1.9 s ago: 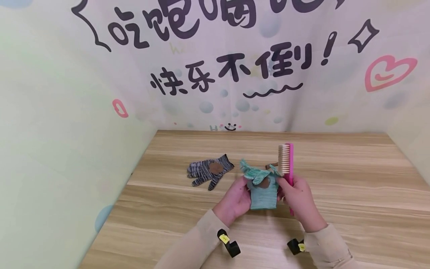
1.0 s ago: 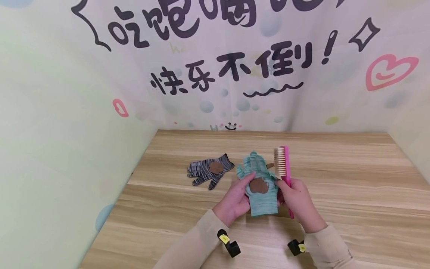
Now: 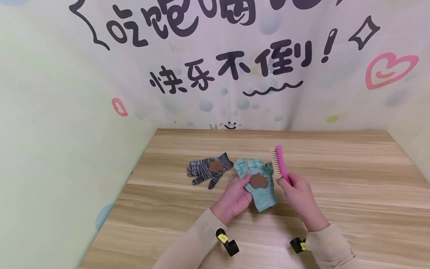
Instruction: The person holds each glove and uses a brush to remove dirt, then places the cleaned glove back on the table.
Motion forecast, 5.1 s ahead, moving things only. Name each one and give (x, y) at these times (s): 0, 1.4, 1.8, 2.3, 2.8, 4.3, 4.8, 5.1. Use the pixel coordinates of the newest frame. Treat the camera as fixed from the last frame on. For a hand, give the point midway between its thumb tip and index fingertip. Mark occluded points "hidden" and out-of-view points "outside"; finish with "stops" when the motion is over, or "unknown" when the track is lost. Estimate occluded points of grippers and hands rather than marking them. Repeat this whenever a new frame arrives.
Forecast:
pink cleaning brush: (283, 170) (261, 177) (262, 177) (264, 178) (265, 176) (261, 178) stops
left hand: (251, 170) (248, 167) (247, 166) (244, 166) (245, 163) (251, 171) (248, 170) (247, 169)
right hand: (278, 182) (260, 188) (262, 188) (264, 190) (266, 188) (260, 186) (262, 190) (263, 191)

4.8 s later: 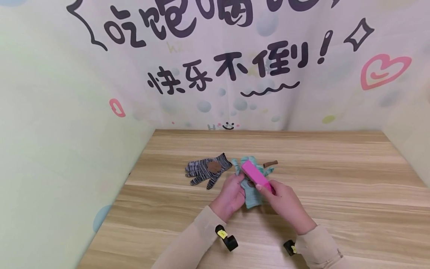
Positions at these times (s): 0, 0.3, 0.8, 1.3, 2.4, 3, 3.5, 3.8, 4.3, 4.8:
pink cleaning brush: (260, 179) (261, 180) (267, 173) (258, 175) (262, 178) (265, 175) (256, 175) (257, 176) (258, 176) (263, 177)
left hand: (246, 169) (245, 169) (243, 164) (248, 167) (242, 167) (243, 165) (248, 166) (244, 165) (241, 165) (238, 163)

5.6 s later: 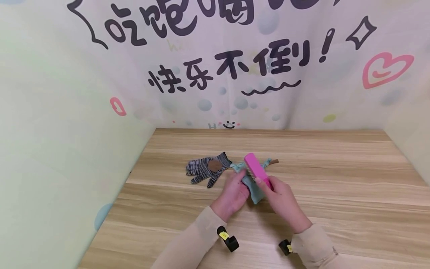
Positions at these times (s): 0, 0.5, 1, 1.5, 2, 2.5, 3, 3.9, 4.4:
pink cleaning brush: (259, 173) (261, 175) (263, 175) (266, 175) (270, 173) (262, 174) (257, 177) (259, 178) (262, 178)
right hand: (259, 183) (260, 184) (263, 185) (266, 185) (269, 183) (261, 183) (256, 188) (259, 188) (262, 187)

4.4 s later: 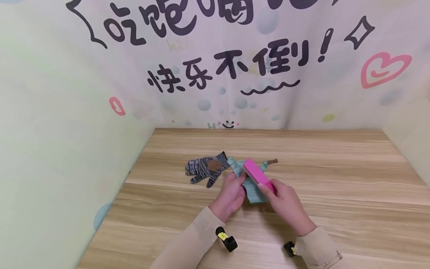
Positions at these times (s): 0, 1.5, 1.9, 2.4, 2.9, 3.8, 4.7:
pink cleaning brush: (261, 178) (271, 173) (272, 172) (270, 173) (269, 174) (261, 179) (270, 174)
right hand: (261, 187) (271, 183) (271, 182) (270, 183) (267, 184) (261, 189) (269, 183)

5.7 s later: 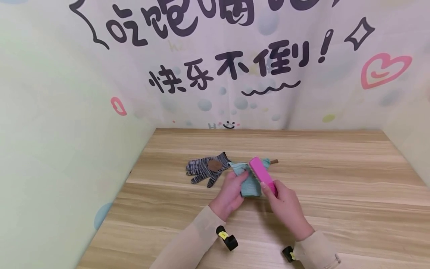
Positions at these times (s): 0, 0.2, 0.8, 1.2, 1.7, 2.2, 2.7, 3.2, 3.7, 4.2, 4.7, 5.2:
pink cleaning brush: (265, 177) (268, 175) (273, 171) (272, 172) (267, 175) (272, 174) (273, 172) (268, 175) (272, 174) (274, 173) (276, 172) (278, 172)
right hand: (264, 187) (267, 185) (272, 182) (271, 182) (267, 186) (271, 183) (273, 183) (267, 185) (270, 184) (273, 184) (275, 183) (277, 182)

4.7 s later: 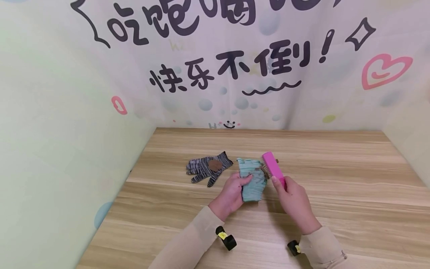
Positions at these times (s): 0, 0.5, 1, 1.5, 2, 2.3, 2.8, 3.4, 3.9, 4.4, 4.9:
teal knit glove: (253, 179) (255, 180) (259, 179) (263, 179) (264, 179) (265, 180) (265, 181) (265, 181) (264, 181) (263, 182) (260, 182)
pink cleaning brush: (276, 172) (278, 171) (274, 172) (279, 171) (280, 171) (281, 171) (280, 171) (281, 170) (281, 170) (281, 170) (286, 169)
left hand: (254, 172) (255, 171) (260, 170) (262, 170) (263, 172) (264, 172) (264, 173) (264, 174) (262, 174) stops
right hand: (275, 182) (277, 181) (273, 183) (278, 182) (280, 181) (280, 182) (280, 181) (280, 181) (280, 181) (281, 180) (284, 179)

